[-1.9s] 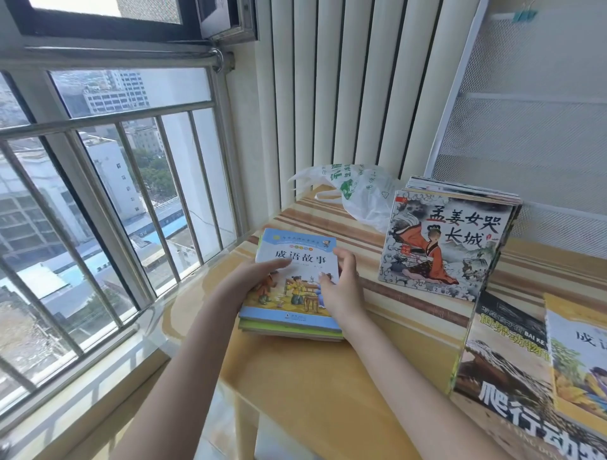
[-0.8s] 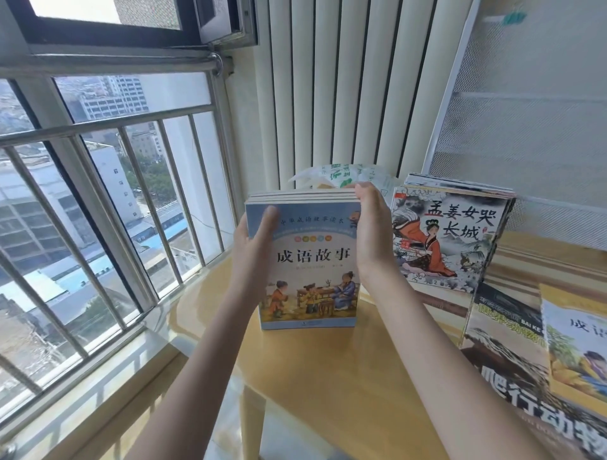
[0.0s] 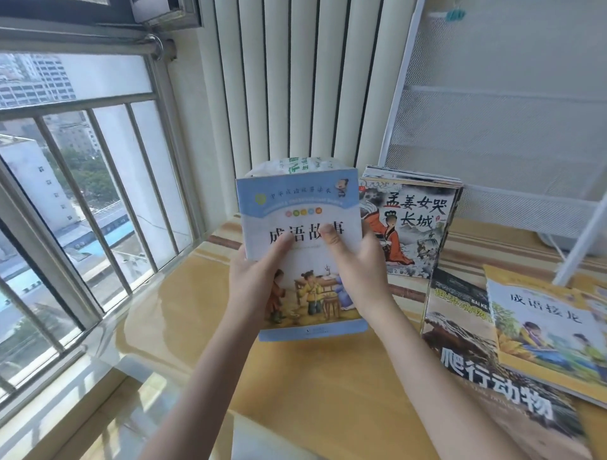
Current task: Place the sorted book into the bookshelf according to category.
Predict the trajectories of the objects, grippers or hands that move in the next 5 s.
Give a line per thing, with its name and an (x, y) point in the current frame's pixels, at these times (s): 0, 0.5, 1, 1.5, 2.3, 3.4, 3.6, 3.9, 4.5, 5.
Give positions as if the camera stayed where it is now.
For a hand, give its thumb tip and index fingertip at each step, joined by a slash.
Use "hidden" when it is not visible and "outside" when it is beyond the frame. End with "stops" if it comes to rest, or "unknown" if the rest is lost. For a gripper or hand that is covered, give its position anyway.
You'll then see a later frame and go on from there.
stack of idiom story books with light blue cover: (303, 254) (481, 307) (545, 324) (557, 329) (525, 330) (526, 341) (522, 337) (529, 340) (531, 338) (519, 333)
yellow idiom story book: (596, 299) (596, 299) (596, 299) (596, 299) outside outside (600, 311) (603, 319) outside (601, 316)
left hand: (290, 233)/(287, 232) (470, 253)/(457, 275) (523, 303)/(519, 309) (543, 282)/(529, 273) (512, 286)/(506, 292) (515, 255)/(502, 257) (513, 285)/(494, 250) (521, 288)/(498, 248) (527, 287)/(503, 248) (524, 289)/(504, 247)
right hand: (324, 225)/(329, 220) (521, 268)/(513, 292) (577, 293)/(577, 311) outside outside outside/(602, 291) (595, 323)/(567, 313) outside outside outside

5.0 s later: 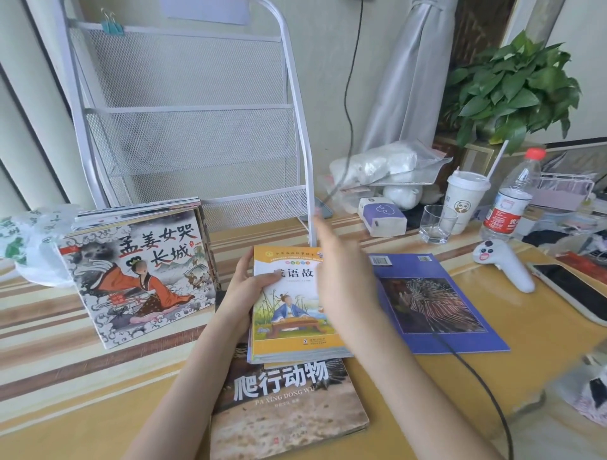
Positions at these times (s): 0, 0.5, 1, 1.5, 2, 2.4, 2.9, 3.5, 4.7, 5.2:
stack of idiom story books with light blue cover: (294, 313) (294, 312) (293, 310) (293, 309) (292, 309) (299, 309) (310, 285) (302, 259) (268, 219) (271, 225)
yellow idiom story book: (296, 300) (261, 332) (258, 328) (258, 329) (258, 328) (258, 328) (310, 203) hidden hidden hidden
pink idiom story book: (397, 309) (316, 296) (313, 297) (312, 300) (310, 300) (312, 302) (320, 287) (302, 272) (266, 219) (270, 224)
black cable: (327, 199) (290, 230) (300, 225) (280, 238) (278, 220) (381, 247) (392, 202) stops
left hand: (281, 276)/(260, 245) (265, 264)/(257, 248) (275, 273)/(263, 246) (276, 277)/(265, 246) (273, 281)/(265, 246) (288, 270)/(257, 244) (302, 255)/(250, 195) (259, 201)/(237, 167) (256, 204)/(239, 202) (258, 203)/(240, 204)
right hand: (341, 257)/(321, 204) (268, 279)/(264, 251) (278, 267)/(265, 245) (278, 261)/(274, 255) (274, 224)/(279, 245) (387, 270)/(371, 277) (337, 231)/(337, 228) (341, 214)/(331, 209) (287, 188)/(290, 185) (288, 190)/(289, 191)

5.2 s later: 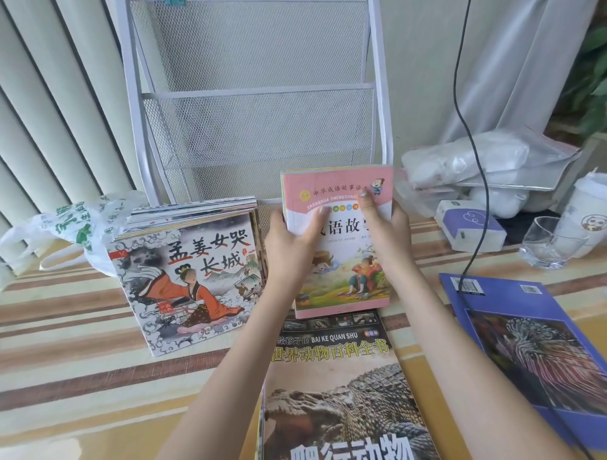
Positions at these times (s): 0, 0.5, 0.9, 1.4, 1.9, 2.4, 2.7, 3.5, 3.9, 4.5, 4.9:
stack of idiom story books with light blue cover: (338, 239) (340, 235) (339, 238) (342, 255) stops
pink idiom story book: (340, 244) (342, 241) (341, 245) (343, 263) stops
stack of animal books with reptile cover: (341, 403) (341, 403) (341, 403) (341, 395) (335, 399) (342, 411) (346, 410) (350, 439) (365, 430) (370, 436) outside
blue aquatic animals book: (536, 351) (536, 351) (536, 351) (536, 351) (536, 351) (536, 351) (536, 351) (536, 351) (541, 350) (565, 353) (540, 316)
left hand: (322, 208)/(301, 207) (318, 224)/(302, 232) (318, 242)/(287, 249) (293, 326)/(265, 293) (272, 340)/(246, 307) (292, 350)/(282, 333) (284, 351)/(274, 318) (290, 363)/(265, 318) (310, 354)/(278, 301) (320, 343)/(298, 302) (428, 325)/(390, 262)
right hand: (360, 194)/(360, 194) (363, 197)/(370, 197) (370, 219)/(393, 222) (382, 326)/(392, 304) (381, 351)/(383, 324) (350, 343)/(347, 321) (318, 323)/(318, 310) (374, 311)/(365, 299) (446, 320)/(459, 306) (498, 323)/(478, 307) (547, 261)/(514, 247)

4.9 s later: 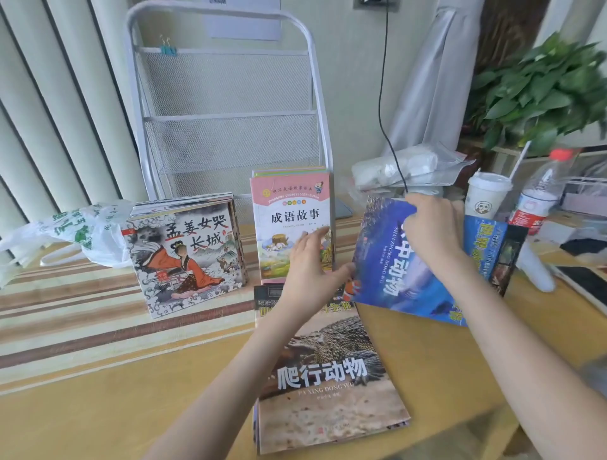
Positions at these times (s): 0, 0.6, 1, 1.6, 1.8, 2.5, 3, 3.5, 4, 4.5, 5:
stack of animal books with reptile cover: (321, 360) (293, 409) (266, 370) (314, 348) (309, 269) (304, 268) (309, 277) (307, 275) (307, 275) (308, 272) (289, 313)
blue aquatic animals book: (432, 261) (336, 355) (329, 359) (319, 346) (314, 281) (305, 277) (311, 285) (310, 282) (310, 282) (309, 280) (291, 315)
left hand: (352, 264)/(328, 227) (259, 268)/(264, 327) (268, 297)/(265, 303) (293, 272)/(283, 275) (281, 222)/(277, 220) (236, 181)/(254, 206) (238, 199)/(274, 201) (291, 204)/(285, 204) (288, 224)/(280, 229) (289, 258)/(283, 258) (255, 284)/(240, 321)
right hand: (423, 218)/(405, 212) (274, 348)/(271, 353) (344, 298)/(359, 277) (330, 291)/(352, 269) (340, 241)/(345, 227) (352, 185)/(327, 191) (362, 185)/(333, 191) (362, 185)/(358, 199) (366, 183)/(370, 202) (331, 235)/(333, 233) (296, 264)/(302, 266)

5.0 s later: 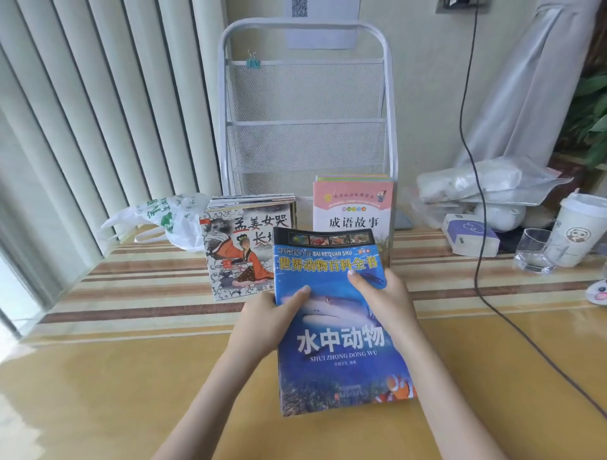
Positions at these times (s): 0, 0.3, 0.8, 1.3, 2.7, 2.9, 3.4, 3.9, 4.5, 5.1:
stack of animal books with reptile cover: (337, 318) (328, 365) (262, 367) (184, 378) (184, 387) stops
blue aquatic animals book: (339, 321) (335, 360) (266, 363) (188, 376) stops
stack of folk tale picture books (孟姜女哭长城): (249, 249) (249, 249) (249, 249) (249, 249) (230, 239) (221, 271) (201, 313) (202, 306) (225, 294) (342, 354)
left hand: (308, 284)/(290, 317) (297, 327)/(294, 372) (215, 284)/(213, 300) (169, 300)/(146, 304) (220, 227)/(203, 213) (207, 259)/(186, 241) (144, 207)/(165, 197) (142, 253)/(160, 236) (186, 271)/(193, 268) (309, 306)/(303, 342)
right hand: (349, 271)/(355, 273) (342, 280)/(356, 308) (291, 292)/(309, 319) (245, 316)/(262, 339) (251, 234)/(268, 222) (238, 261)/(258, 243) (244, 205)/(233, 224) (262, 226)/(249, 226) (255, 231)/(261, 230) (357, 290)/(382, 299)

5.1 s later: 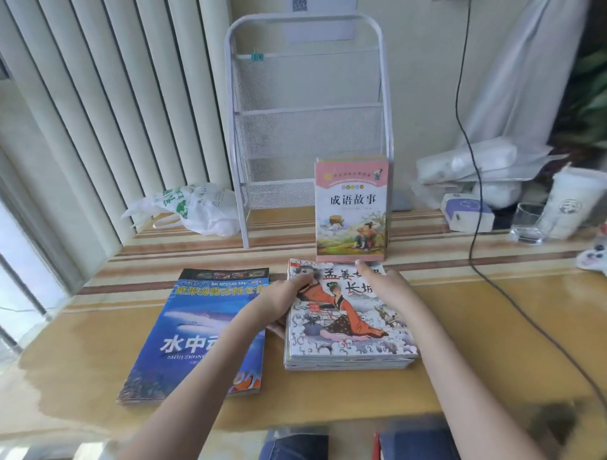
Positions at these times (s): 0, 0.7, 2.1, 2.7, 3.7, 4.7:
stack of idiom story books with light blue cover: (351, 208) (351, 208) (352, 213) (384, 180) (475, 330) (441, 283)
pink idiom story book: (351, 212) (351, 212) (351, 221) (386, 182) (483, 317) (463, 277)
left hand: (312, 272)/(308, 304) (310, 217)/(288, 221) (347, 198)/(327, 182) (381, 142)/(357, 149) (443, 279)/(424, 274) (264, 159)/(237, 152)
right hand: (355, 257)/(380, 268) (373, 227)/(396, 227) (369, 200)/(367, 197) (407, 149)/(403, 160) (477, 265)/(502, 269) (380, 158)/(385, 169)

